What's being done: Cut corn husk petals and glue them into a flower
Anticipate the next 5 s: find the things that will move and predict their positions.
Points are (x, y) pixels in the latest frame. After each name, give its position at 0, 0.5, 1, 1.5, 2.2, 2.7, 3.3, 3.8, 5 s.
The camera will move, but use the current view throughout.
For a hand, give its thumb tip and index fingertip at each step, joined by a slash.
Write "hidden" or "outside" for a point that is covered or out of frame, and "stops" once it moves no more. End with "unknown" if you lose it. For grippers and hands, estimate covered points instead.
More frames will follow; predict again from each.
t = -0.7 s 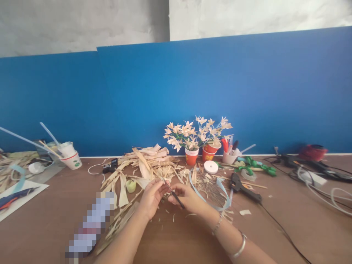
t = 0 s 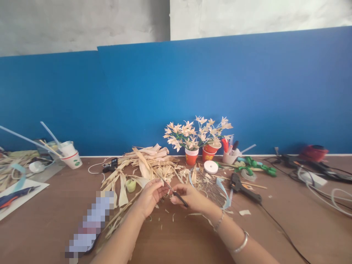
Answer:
black-handled scissors: (175, 194) (178, 193) (179, 190) (181, 185) (183, 190) hidden hidden hidden hidden
small corn husk petal piece: (165, 186) (164, 185) (174, 194) (174, 191) (167, 185) (172, 191) (172, 190) (171, 188) hidden
left hand: (164, 183)/(163, 183) (165, 185)/(163, 185) (176, 193)/(172, 193) (176, 194)/(174, 197) (169, 184)/(167, 189) (172, 190)/(171, 194) (170, 193)/(172, 198) (170, 190)/(172, 194) (157, 187)/(163, 181)
right hand: (170, 201)/(171, 197) (172, 199)/(173, 196) (173, 192)/(174, 182) (175, 189)/(176, 180) (185, 199)/(186, 192) (176, 191)/(171, 191) (178, 193)/(176, 195) (177, 188)/(175, 189) (185, 192)/(175, 189)

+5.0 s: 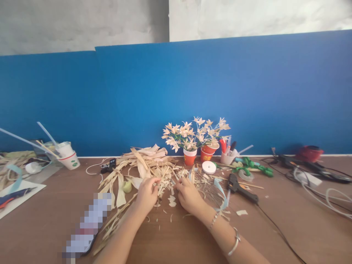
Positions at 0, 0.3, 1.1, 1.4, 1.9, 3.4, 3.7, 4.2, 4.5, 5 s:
left hand: (155, 187)/(161, 181) (151, 199)/(155, 202) (154, 190)/(158, 191) (162, 191)/(165, 193) (165, 194)/(167, 198) (159, 190)/(164, 190) (166, 189)/(167, 192) (167, 190)/(168, 196) (163, 190)/(168, 189) (170, 195)/(172, 200)
right hand: (183, 193)/(174, 190) (181, 193)/(174, 194) (172, 195)/(165, 193) (171, 195)/(167, 189) (173, 193)/(172, 196) (197, 180)/(193, 183) (213, 181)/(210, 183) (208, 191)/(204, 193) (207, 188)/(204, 188) (203, 179)/(199, 179)

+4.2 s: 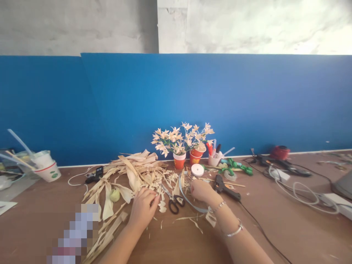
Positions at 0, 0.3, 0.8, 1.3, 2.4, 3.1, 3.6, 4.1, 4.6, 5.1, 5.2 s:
pale green thread spool: (115, 195) (115, 195) (115, 195) (115, 195) (146, 174) (169, 190) (168, 192) (193, 169) hidden hidden hidden
thin corn husk flower center: hidden hidden hidden hidden hidden hidden hidden hidden (156, 168) (157, 186) (157, 188)
left hand: (158, 196)/(158, 202) (153, 196)/(159, 195) (160, 201)/(163, 206) (158, 198)/(160, 203) (139, 178)/(141, 165) (162, 183)/(167, 182) (161, 187)/(165, 188) (130, 170)/(132, 170) (149, 177)/(148, 181) (159, 190)/(156, 191) (159, 191)/(156, 193)
right hand: (197, 194)/(194, 196) (196, 190)/(194, 190) (192, 181)/(188, 182) (192, 184)/(190, 186) (177, 178)/(176, 186) (168, 190)/(168, 184) (168, 187)/(170, 188) (192, 170)/(192, 172) (158, 169)/(154, 168) (159, 186)/(155, 186) (160, 187)/(159, 189)

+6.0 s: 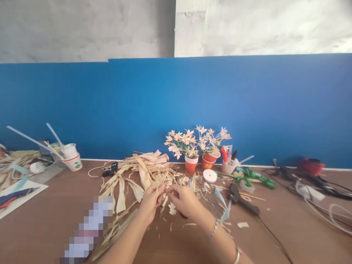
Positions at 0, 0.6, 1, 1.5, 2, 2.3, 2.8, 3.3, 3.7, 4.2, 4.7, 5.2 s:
thin corn husk flower center: (166, 191) (166, 193) (169, 191) (171, 193) (169, 189) (168, 190) (170, 191) (163, 188) (160, 186) (158, 185) (169, 190) (168, 190)
left hand: (167, 185)/(167, 188) (171, 193)/(167, 200) (170, 191)/(170, 195) (170, 193)/(173, 193) (170, 190)/(169, 193) (169, 191)/(168, 190) (170, 191)/(170, 196) (162, 184)/(161, 193) (159, 184)/(159, 189) (157, 183)/(157, 188) (168, 194)/(166, 192) (166, 184)/(166, 190)
right hand: (171, 193)/(169, 198) (171, 207)/(169, 211) (174, 193)/(174, 197) (171, 194)/(171, 196) (175, 192)/(171, 192) (173, 191)/(174, 194) (174, 192)/(174, 194) (176, 193)/(175, 193) (177, 189)/(176, 189) (180, 185)/(180, 187) (174, 191)/(173, 193) (171, 193)/(172, 196)

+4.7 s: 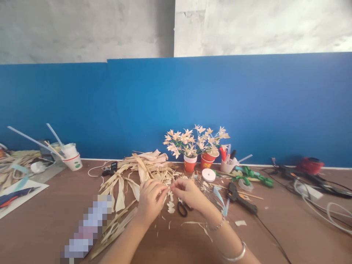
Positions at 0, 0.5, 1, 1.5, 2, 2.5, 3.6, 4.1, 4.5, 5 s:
thin corn husk flower center: (167, 189) (167, 189) (168, 185) (162, 192) (164, 190) (161, 188) (148, 175) (166, 185) (165, 187) (167, 189)
left hand: (166, 193)/(164, 190) (165, 183)/(164, 189) (166, 185)/(166, 187) (162, 181)/(162, 180) (160, 181)/(159, 187) (159, 180)/(159, 183) (149, 174)/(150, 174) (166, 187)/(165, 187) (163, 183)/(164, 187) (169, 189)/(169, 190)
right hand: (172, 190)/(171, 192) (169, 192)/(170, 195) (171, 182)/(166, 182) (162, 197)/(162, 197) (165, 192)/(166, 195) (161, 195)/(161, 198) (155, 210)/(149, 199) (170, 187)/(167, 188) (167, 189)/(169, 192) (170, 188)/(166, 189)

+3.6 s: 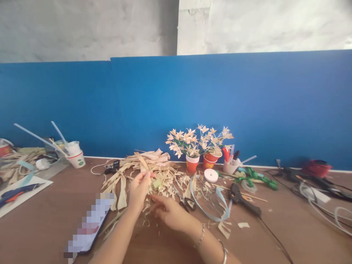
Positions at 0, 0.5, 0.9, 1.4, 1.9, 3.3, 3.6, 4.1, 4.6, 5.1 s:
black hot glue gun: (240, 199) (240, 199) (240, 199) (240, 199) (240, 199) (240, 199) (236, 193) (239, 192) (195, 185) (194, 192)
thin corn husk flower center: (150, 174) (168, 185) (167, 187) (169, 189) (172, 187) (176, 196) (175, 194) (173, 194) (179, 198) (179, 200)
left hand: (151, 173)/(152, 174) (168, 187)/(167, 187) (165, 183)/(166, 187) (171, 189)/(171, 190) (176, 192)/(177, 190) (175, 196)/(176, 199) (175, 195)/(175, 198) (174, 194)/(174, 196) (180, 198)/(180, 203) (178, 201)/(179, 205)
right hand: (157, 210)/(150, 198) (172, 187)/(169, 187) (169, 188)/(171, 192) (172, 188)/(168, 189) (175, 186)/(175, 190) (191, 184)/(192, 189) (241, 198)/(240, 193) (247, 202)/(243, 191) (184, 194)/(186, 191) (183, 194)/(187, 188)

